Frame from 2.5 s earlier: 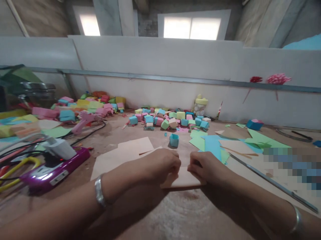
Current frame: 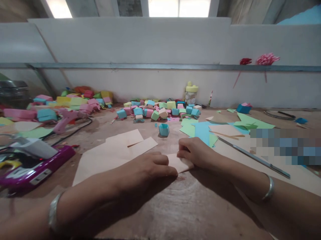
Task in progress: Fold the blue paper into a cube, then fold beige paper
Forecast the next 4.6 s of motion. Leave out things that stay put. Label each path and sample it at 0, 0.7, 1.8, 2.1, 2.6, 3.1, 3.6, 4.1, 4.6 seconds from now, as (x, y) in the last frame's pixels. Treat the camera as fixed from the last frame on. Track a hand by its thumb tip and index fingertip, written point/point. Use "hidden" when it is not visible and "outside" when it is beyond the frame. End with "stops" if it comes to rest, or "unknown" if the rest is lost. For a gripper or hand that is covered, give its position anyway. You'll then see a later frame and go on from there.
beige paper square: (176, 163) (176, 162) (169, 165) (168, 143) (170, 133) (173, 140) (173, 138) (167, 134) (170, 138)
right hand: (177, 154)/(180, 153) (175, 156)/(178, 152) (175, 152)/(178, 151) (181, 135)/(185, 141) (181, 137)/(187, 143) (182, 136)/(181, 135) (183, 137)/(184, 133) (189, 130)/(186, 122) (181, 137)/(181, 139)

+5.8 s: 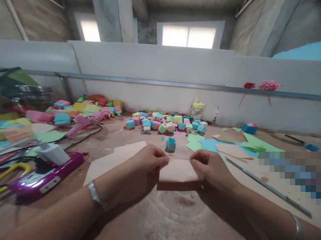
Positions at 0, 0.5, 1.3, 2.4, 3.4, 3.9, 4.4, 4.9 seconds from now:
beige paper square: (179, 171) (178, 180) (178, 180) (187, 183) (188, 180) (189, 176) (177, 179) (183, 178)
left hand: (172, 162)/(166, 168) (171, 170)/(167, 170) (172, 169)/(169, 168) (183, 183)/(179, 178) (184, 192)/(177, 179) (185, 180)/(182, 173) (161, 191)/(165, 163) (181, 181)/(180, 169)
right hand: (193, 162)/(191, 164) (193, 171)/(191, 175) (192, 172)/(189, 176) (195, 173)/(194, 173) (210, 232)/outside (191, 210)/(194, 219) (189, 208)/(193, 214) (196, 208)/(196, 207)

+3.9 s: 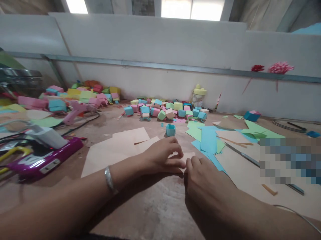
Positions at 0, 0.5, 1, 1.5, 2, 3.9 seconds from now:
beige paper square: (187, 159) (176, 162) (181, 161) (190, 157) (189, 156) (174, 142)
left hand: (183, 163)/(180, 156) (160, 172)/(163, 147) (179, 163)/(179, 153) (182, 159)/(179, 157) (183, 154)/(178, 155) (166, 124)/(171, 133)
right hand: (188, 189)/(191, 196) (186, 187)/(190, 191) (193, 186)/(193, 186) unknown

